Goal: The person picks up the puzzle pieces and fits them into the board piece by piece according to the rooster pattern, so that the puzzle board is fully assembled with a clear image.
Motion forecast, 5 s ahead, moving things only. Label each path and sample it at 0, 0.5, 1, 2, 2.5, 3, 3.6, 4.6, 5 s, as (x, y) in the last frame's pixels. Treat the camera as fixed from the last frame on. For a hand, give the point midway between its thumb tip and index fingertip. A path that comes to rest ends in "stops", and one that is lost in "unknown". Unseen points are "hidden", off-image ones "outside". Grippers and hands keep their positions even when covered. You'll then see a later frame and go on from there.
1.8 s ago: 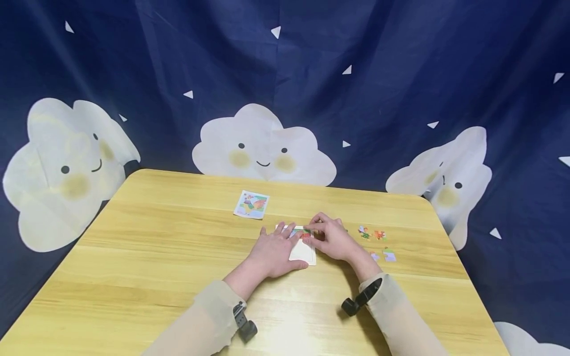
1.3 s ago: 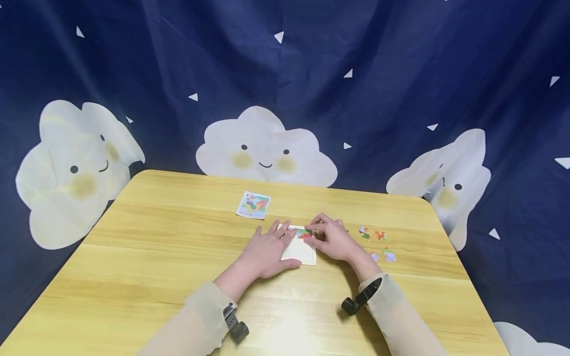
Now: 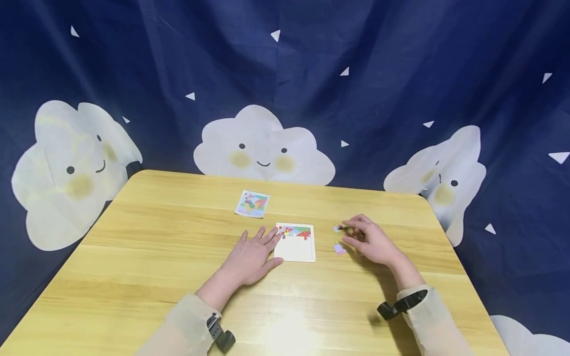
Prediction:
green and yellow edge puzzle piece: (339, 229) (338, 229) (339, 232) (339, 234) (329, 235) (314, 240) (301, 242) (289, 241) (286, 242)
right hand: (342, 231) (336, 230) (338, 234) (338, 237) (327, 238) (312, 240) (300, 243) (288, 245) (283, 246)

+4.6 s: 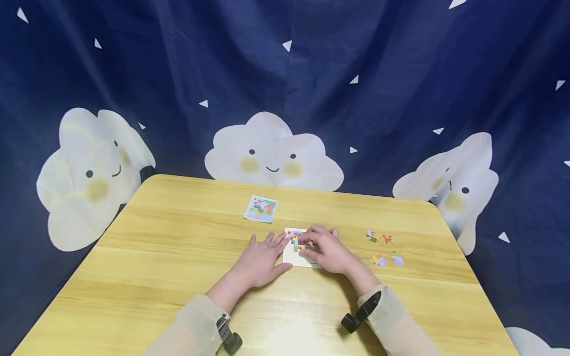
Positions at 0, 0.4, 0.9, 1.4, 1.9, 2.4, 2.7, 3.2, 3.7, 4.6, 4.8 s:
right hand: (297, 249) (292, 250) (289, 246) (291, 247) (292, 247) (292, 247) (291, 247) (292, 247) (296, 244) (325, 243) (333, 241)

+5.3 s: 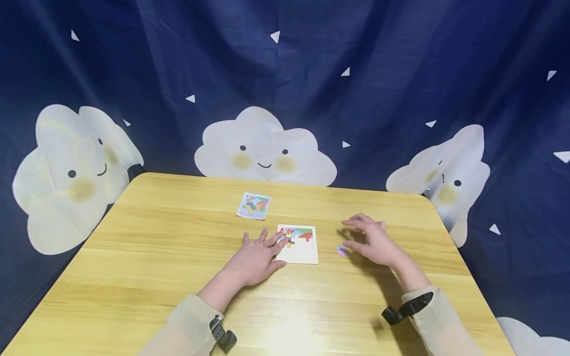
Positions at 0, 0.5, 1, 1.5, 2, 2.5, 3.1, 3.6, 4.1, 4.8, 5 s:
green, white and orange center puzzle piece: (365, 231) (365, 231) (365, 230) (366, 230) (365, 230) (364, 229) (361, 228) (359, 228) (354, 228) (342, 229) (338, 231)
right hand: (342, 234) (357, 231) (361, 231) (363, 230) (361, 231) (360, 232) (359, 232) (357, 228) (355, 228) (344, 229) (339, 232)

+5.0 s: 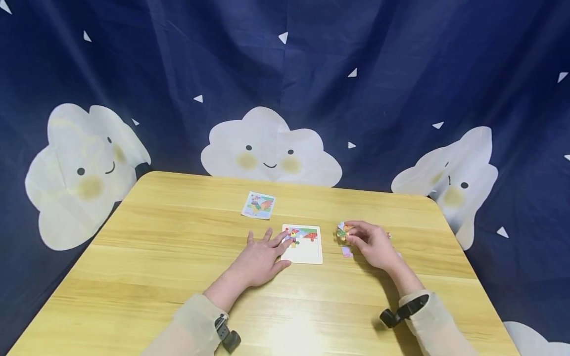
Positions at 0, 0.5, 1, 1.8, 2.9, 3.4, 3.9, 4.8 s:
green, white and orange center puzzle piece: (343, 231) (333, 235) (319, 239) (305, 242) stops
right hand: (344, 233) (333, 236) (321, 239) (309, 242) (300, 243) (298, 244) stops

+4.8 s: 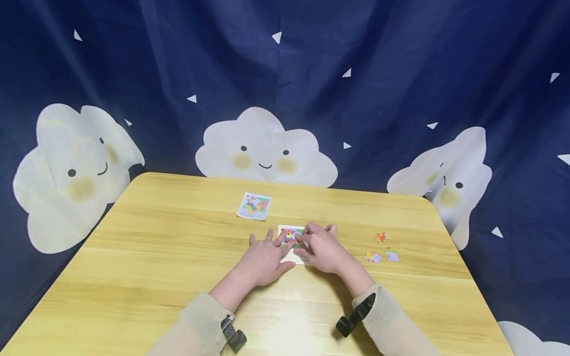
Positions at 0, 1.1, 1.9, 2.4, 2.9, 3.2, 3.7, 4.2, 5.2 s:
right hand: (293, 249) (318, 247) (341, 243) (357, 241) (371, 241) (379, 240) stops

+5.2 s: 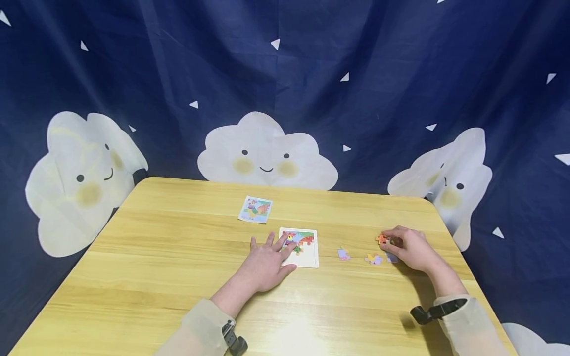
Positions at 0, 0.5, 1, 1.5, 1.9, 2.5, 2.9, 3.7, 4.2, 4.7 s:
orange and red puzzle piece: (383, 239) (377, 237) (363, 238) (345, 241) (334, 243) (322, 245) (314, 246) (307, 246) stops
right hand: (381, 242) (374, 240) (360, 240) (343, 244) (331, 245) (317, 249) (311, 249) (303, 248) stops

